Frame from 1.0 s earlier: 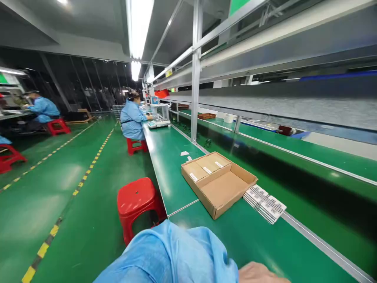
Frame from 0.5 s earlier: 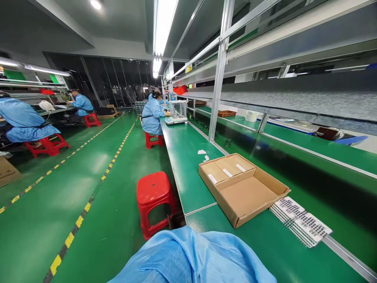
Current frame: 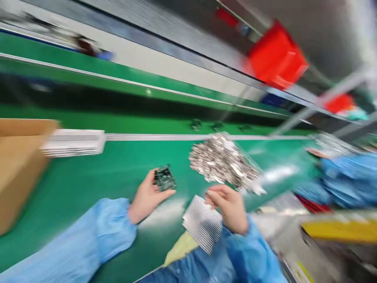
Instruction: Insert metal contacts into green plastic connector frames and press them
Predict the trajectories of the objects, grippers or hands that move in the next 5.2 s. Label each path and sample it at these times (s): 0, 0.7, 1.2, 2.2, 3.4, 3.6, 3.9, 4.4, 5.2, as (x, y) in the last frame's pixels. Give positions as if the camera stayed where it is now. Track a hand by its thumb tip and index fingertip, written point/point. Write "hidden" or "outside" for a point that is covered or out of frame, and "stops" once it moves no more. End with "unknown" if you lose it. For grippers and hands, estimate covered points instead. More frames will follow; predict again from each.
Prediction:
green plastic connector frame: (165, 178) (192, 196) (195, 205) (195, 215) (222, 219) (227, 219) (228, 220) (225, 214) (224, 217)
white sheet of adhesive strips: (202, 223) (202, 223) (202, 223) (202, 223) (215, 241) (211, 238) (210, 239) (206, 237) (215, 237)
left hand: (178, 191)/(169, 174) (197, 208)/(193, 188) (196, 216)/(197, 197) (193, 216)/(196, 206) (226, 233)/(222, 214) (231, 227)/(228, 210) (231, 227)/(228, 211) (229, 222)/(224, 205) (224, 220)/(224, 207)

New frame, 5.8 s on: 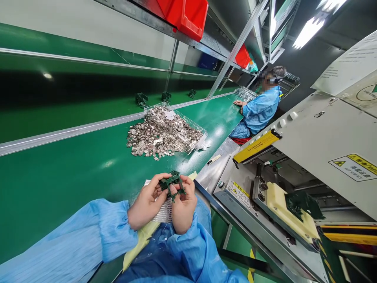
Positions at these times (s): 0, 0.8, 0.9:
green plastic connector frame: (172, 184) (273, 249) (291, 256)
left hand: (169, 190)/(171, 177) (232, 232)/(240, 203) (249, 230)/(254, 202)
right hand: (173, 185)/(172, 189) outside/(272, 225) outside/(293, 234)

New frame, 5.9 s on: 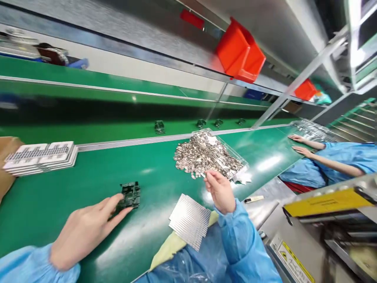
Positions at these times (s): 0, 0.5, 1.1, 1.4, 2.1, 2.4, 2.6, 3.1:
green plastic connector frame: (81, 151) (132, 193) (153, 209) (156, 211) (153, 218) (165, 228) (187, 243) (204, 206)
white sheet of adhesive strips: (190, 221) (190, 221) (190, 221) (190, 221) (190, 221) (190, 221) (190, 221) (198, 233)
small metal contact: (206, 176) (192, 191) (162, 214) (160, 218) (155, 224) (166, 235) (188, 251) (205, 211)
right hand: (208, 170)/(206, 173) (196, 188)/(195, 188) (161, 215)/(160, 215) (159, 214)/(158, 218) (158, 218)/(166, 219) (169, 228)/(179, 232) (192, 243)/(201, 249) (203, 236)/(196, 242)

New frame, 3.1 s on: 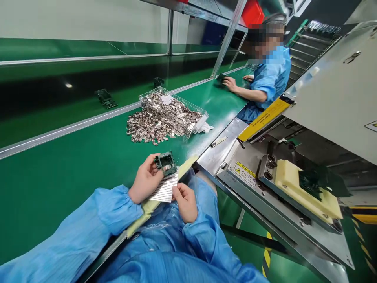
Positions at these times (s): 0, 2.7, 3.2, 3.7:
green plastic connector frame: (166, 164) hidden hidden (184, 204)
white sheet of adhesive strips: (166, 187) hidden hidden (155, 187)
small metal contact: (167, 167) hidden hidden (183, 209)

